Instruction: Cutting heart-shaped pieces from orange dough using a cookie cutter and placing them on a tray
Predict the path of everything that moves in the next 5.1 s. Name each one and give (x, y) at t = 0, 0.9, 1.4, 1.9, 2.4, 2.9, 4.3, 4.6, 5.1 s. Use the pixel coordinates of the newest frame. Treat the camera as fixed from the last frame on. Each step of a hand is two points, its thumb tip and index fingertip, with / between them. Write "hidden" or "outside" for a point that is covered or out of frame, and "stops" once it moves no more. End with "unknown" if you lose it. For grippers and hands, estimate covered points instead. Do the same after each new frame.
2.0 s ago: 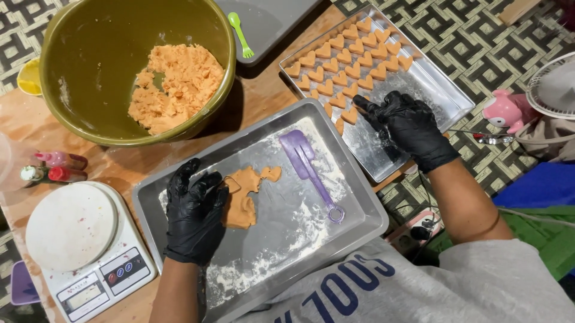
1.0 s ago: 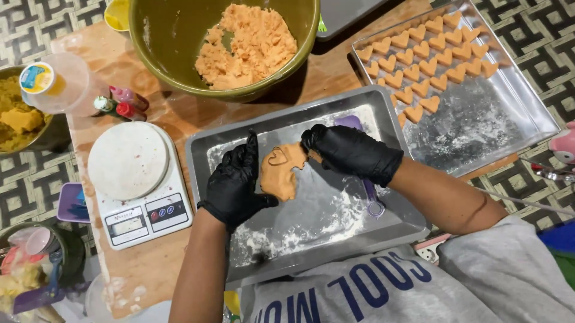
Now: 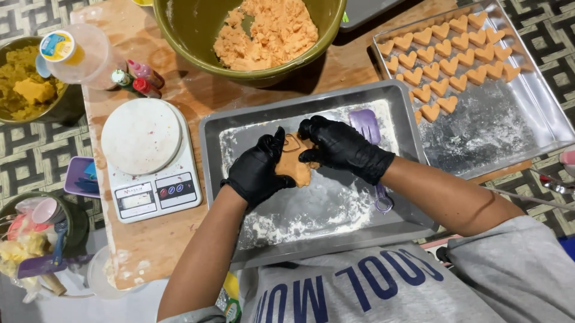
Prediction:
flat slab of orange dough: (295, 162) (298, 162) (296, 165) (297, 165) (300, 163) (285, 151) (275, 161) stops
left hand: (293, 185)/(283, 130) (302, 162)/(284, 126) (288, 150)/(281, 128) (289, 152)/(281, 130) (299, 154)/(290, 130) (337, 199)/(332, 156) (334, 181)/(328, 143) (324, 169)/(315, 135) (314, 149)/(301, 117)
right hand: (300, 157)/(299, 134) (309, 160)/(309, 142) (303, 159)/(303, 138) (306, 154)/(304, 138) (311, 129)/(308, 124) (309, 117)/(309, 113) (351, 165)/(340, 118) (363, 152)/(355, 107) (330, 113)/(331, 78)

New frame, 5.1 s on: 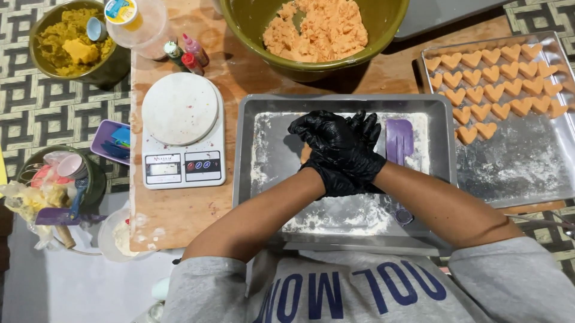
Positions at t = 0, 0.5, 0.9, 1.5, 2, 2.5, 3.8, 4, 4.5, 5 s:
heart-shaped cookie cutter: hidden hidden hidden hidden hidden hidden (341, 142) (338, 153) (345, 159) (344, 154)
flat slab of orange dough: (306, 153) (327, 158) stops
left hand: (340, 153)/(333, 119) (338, 128)/(326, 95) (322, 115)/(311, 110) (316, 124)/(309, 112) (322, 108)/(312, 98) (329, 103)/(322, 79) (320, 120)/(324, 107) (325, 134)/(327, 119) (339, 162)/(339, 120) (336, 159)/(342, 123)
right hand: (372, 118)/(378, 85) (325, 93)/(327, 80) (314, 118)/(315, 106) (312, 118)/(314, 125) (314, 116)/(319, 110) (312, 113)/(312, 104) (340, 135)/(335, 131) (336, 151)/(334, 147) (335, 158)/(339, 152) (352, 143)/(339, 138)

